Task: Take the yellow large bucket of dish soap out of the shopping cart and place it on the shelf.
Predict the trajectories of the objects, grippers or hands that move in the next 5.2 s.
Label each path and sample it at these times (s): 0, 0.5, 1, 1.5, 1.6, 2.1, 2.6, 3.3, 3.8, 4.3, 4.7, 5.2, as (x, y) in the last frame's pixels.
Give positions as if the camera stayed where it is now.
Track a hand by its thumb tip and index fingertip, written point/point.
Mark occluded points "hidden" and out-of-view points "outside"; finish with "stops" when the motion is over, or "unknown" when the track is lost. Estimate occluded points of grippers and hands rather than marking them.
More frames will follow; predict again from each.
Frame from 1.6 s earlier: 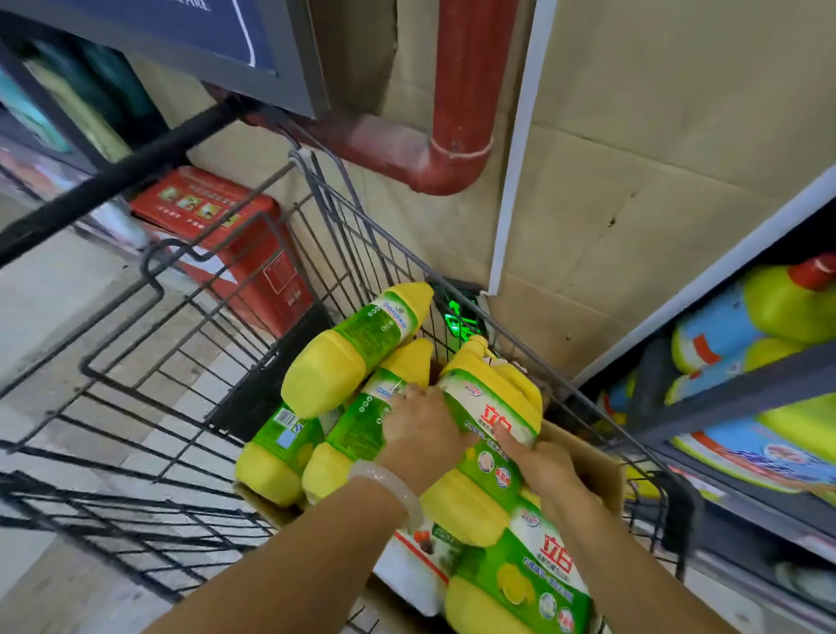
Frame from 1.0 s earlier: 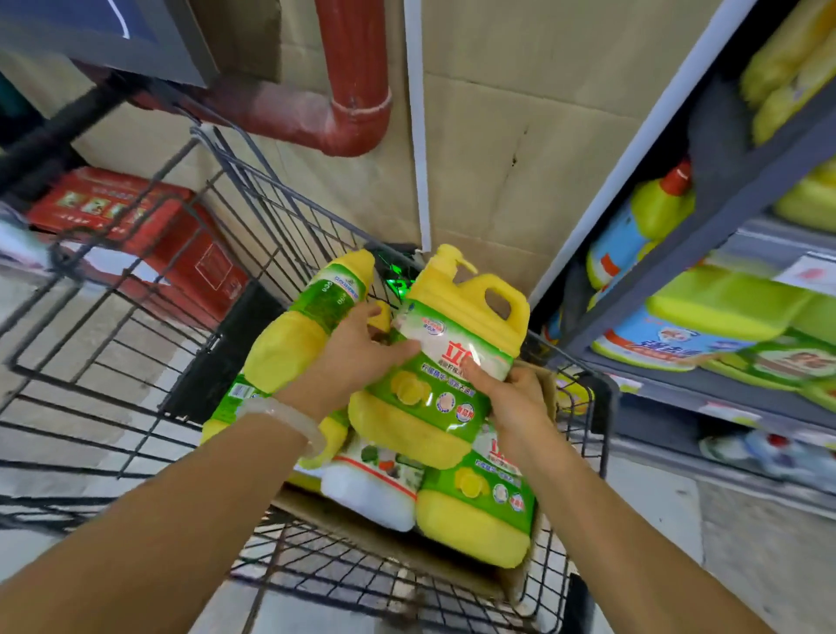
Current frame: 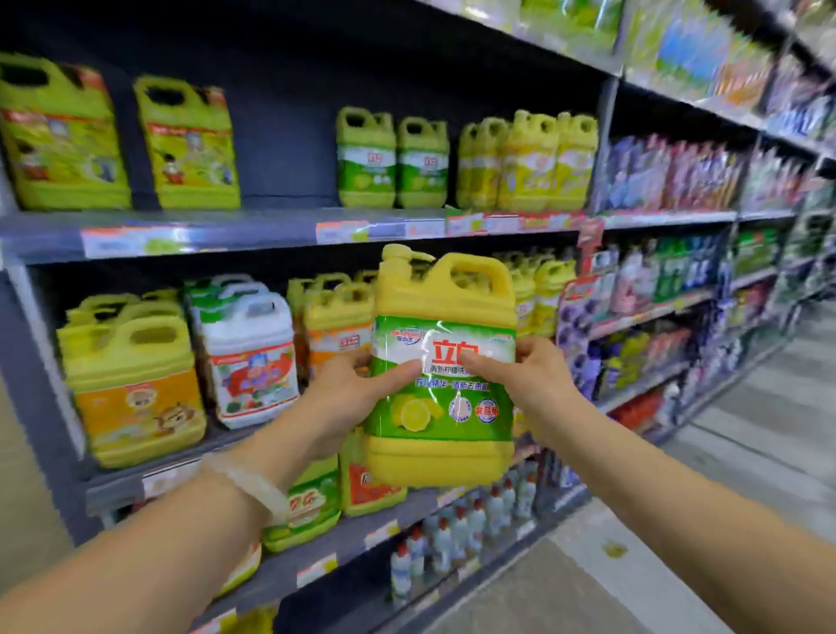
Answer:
yellow dish soap jug with green label: (441, 373) (555, 254) (469, 136) (440, 163) (441, 165) (437, 166) (438, 165) hidden hidden hidden hidden hidden
left hand: (420, 369)/(408, 361) (542, 244)/(526, 239) (463, 137)/(449, 134) (439, 163)/(421, 163) (445, 174)/(427, 169) (436, 181)/(412, 175) (438, 184)/(413, 174) (306, 205)/(274, 185) outside outside outside outside
right hand: (451, 357)/(480, 350) (569, 236)/(583, 233) (479, 135)/(495, 130) (448, 164)/(460, 154) (448, 185)/(456, 161) (443, 188)/(457, 174) (444, 189)/(458, 179) (318, 202)/(312, 182) outside outside outside outside

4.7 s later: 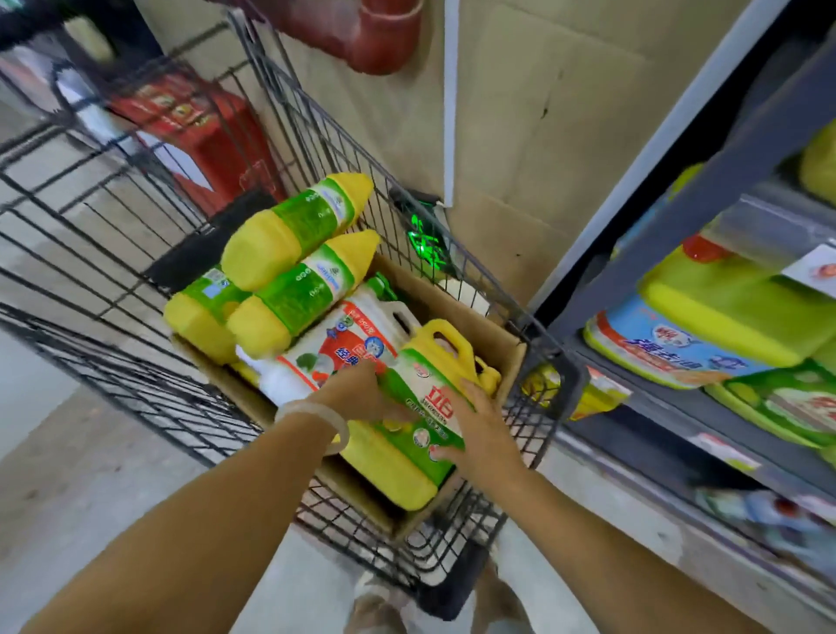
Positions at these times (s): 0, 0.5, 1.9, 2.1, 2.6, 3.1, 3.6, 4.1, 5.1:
yellow dish soap jug with green label: (418, 416) (393, 408) hidden hidden hidden hidden hidden hidden hidden
left hand: (421, 419)/(386, 383) (375, 412)/(351, 379) unknown
right hand: (428, 449)/(440, 380) (391, 422)/(446, 391) unknown

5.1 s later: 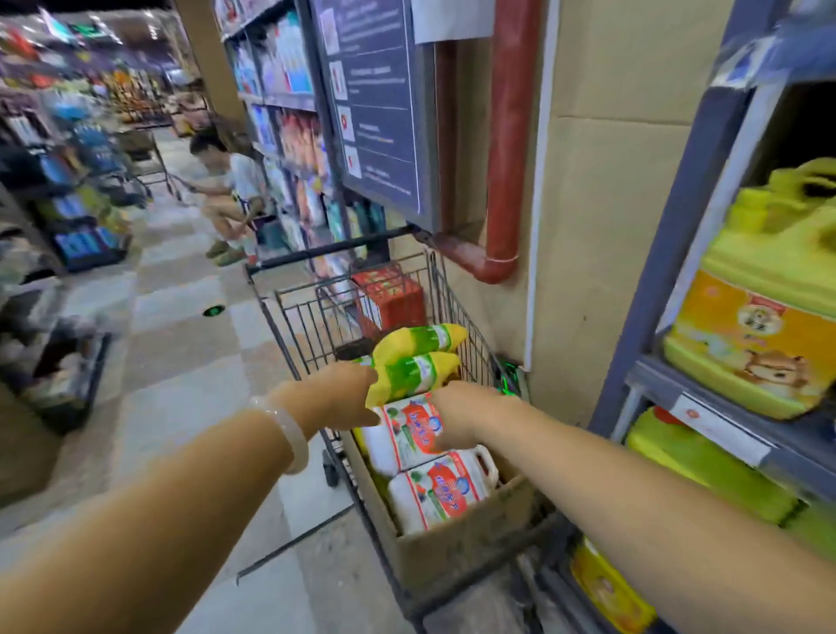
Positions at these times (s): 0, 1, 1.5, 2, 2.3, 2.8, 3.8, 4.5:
yellow dish soap jug with green label: (418, 342) (412, 339) (413, 339) (441, 293) (570, 354) hidden hidden hidden
left hand: (380, 414)/(373, 377) (391, 330)/(383, 348) (404, 330)/(405, 344) (417, 306)/(436, 309) (516, 386)/(534, 357) unknown
right hand: (429, 445)/(444, 429) (412, 316)/(442, 345) (406, 325)/(450, 339) (416, 298)/(484, 275) (550, 414)/(674, 345) unknown

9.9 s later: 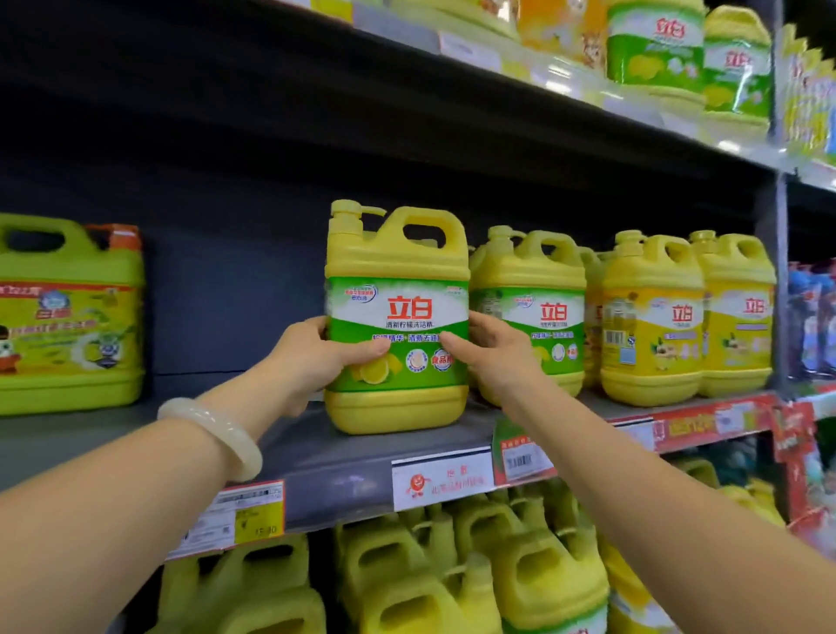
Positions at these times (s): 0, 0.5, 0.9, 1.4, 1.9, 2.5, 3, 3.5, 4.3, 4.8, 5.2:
yellow dish soap jug with green label: (397, 322) (406, 321) (403, 319) (407, 318) (374, 301) stops
left hand: (389, 346)/(367, 327) (405, 345)/(390, 330) (404, 343)/(384, 329) (410, 344)/(387, 339) (138, 566)/(109, 449) unknown
right hand: (435, 340)/(444, 316) (508, 349)/(571, 315) (493, 354)/(555, 314) (501, 353)/(566, 313) (47, 578)/(114, 421) unknown

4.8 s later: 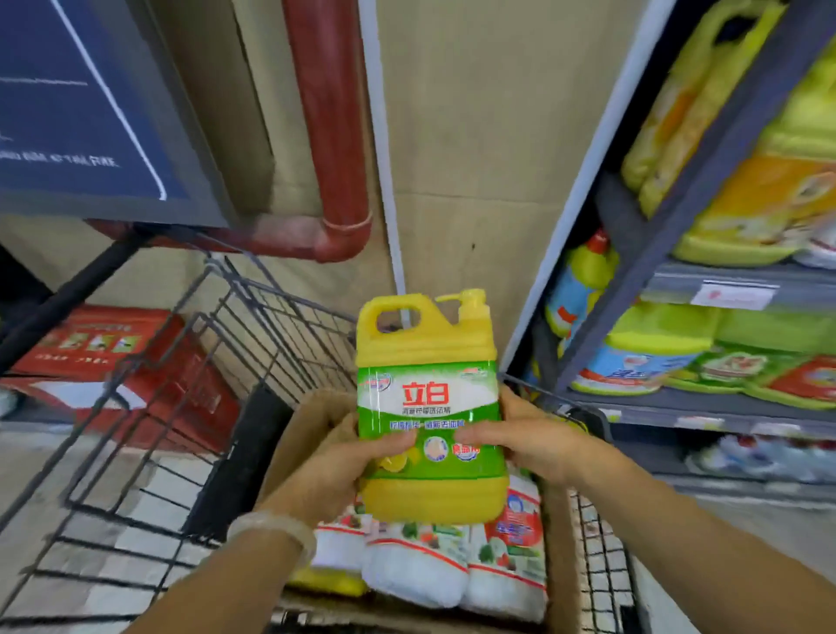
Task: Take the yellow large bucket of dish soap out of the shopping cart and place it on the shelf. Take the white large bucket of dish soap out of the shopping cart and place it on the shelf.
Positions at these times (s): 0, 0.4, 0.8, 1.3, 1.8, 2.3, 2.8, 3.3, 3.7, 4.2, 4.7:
yellow dish soap jug with green label: (430, 412) outside hidden hidden hidden outside outside hidden hidden hidden hidden
left hand: (426, 450)/(419, 423) outside unknown
right hand: (449, 446)/(451, 390) outside unknown

